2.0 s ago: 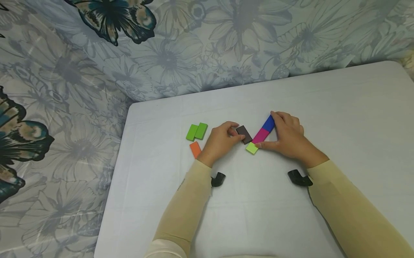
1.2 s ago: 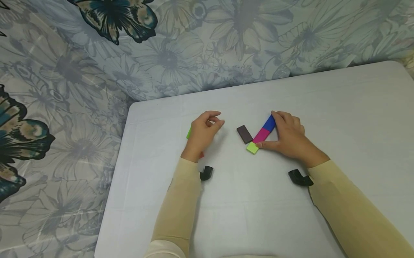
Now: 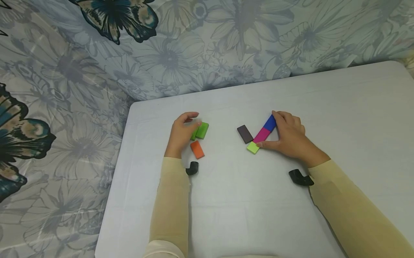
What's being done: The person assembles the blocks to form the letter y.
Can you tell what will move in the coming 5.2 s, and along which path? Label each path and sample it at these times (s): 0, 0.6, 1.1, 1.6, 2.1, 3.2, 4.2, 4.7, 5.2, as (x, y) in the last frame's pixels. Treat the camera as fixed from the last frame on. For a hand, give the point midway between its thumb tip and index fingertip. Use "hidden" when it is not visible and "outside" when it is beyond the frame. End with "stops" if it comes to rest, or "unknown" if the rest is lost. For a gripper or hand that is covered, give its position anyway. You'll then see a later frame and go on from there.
green rectangular block: (202, 130) (202, 130) (204, 128) (207, 128) (214, 126) (225, 123) (235, 119) stops
left hand: (205, 118) (208, 129) (210, 127) (212, 128) (220, 127) (230, 122) (239, 117) stops

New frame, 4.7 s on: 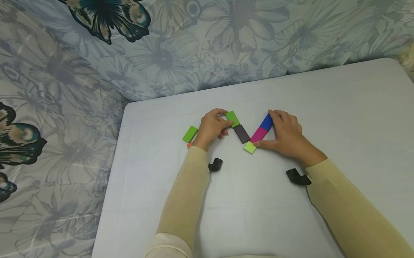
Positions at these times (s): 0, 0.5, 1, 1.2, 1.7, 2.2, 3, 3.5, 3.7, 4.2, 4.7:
green rectangular block: (190, 134) (190, 134) (190, 134) (190, 134) (190, 134) (190, 134) (192, 133) (190, 131) (191, 128) (214, 137) (213, 134)
left hand: (236, 117) (237, 118) (236, 115) (235, 114) (214, 104) (202, 108) (199, 128) (197, 132) (198, 126) (220, 132) (222, 132)

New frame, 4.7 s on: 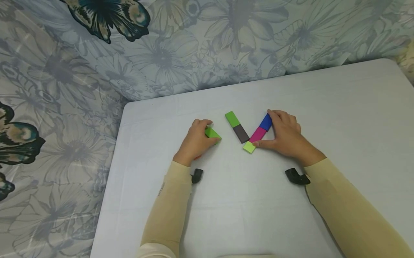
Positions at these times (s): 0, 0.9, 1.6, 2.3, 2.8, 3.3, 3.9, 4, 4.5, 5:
green rectangular block: (213, 134) (220, 143) (224, 147) (235, 154) (241, 158) (242, 157) (243, 157) (243, 157) (241, 156) (239, 155)
left hand: (221, 132) (228, 142) (232, 149) (236, 161) (242, 166) (244, 166) (244, 165) (244, 165) (240, 163) (238, 163)

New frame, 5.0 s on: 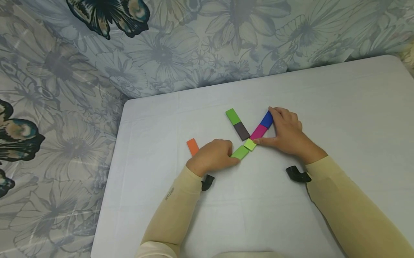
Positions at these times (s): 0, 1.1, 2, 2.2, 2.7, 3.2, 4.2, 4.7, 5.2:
orange rectangular block: (193, 146) (193, 146) (193, 146) (193, 146) (193, 146) (193, 146) (195, 148) (196, 146) (202, 150)
left hand: (239, 161) (243, 161) (245, 149) (244, 140) (220, 125) (200, 133) (203, 150) (203, 146) (208, 151)

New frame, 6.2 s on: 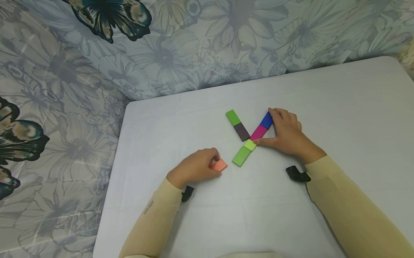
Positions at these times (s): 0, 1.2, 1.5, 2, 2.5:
orange rectangular block: (219, 166) (231, 169) stops
left hand: (224, 168) (234, 175) (234, 175) stops

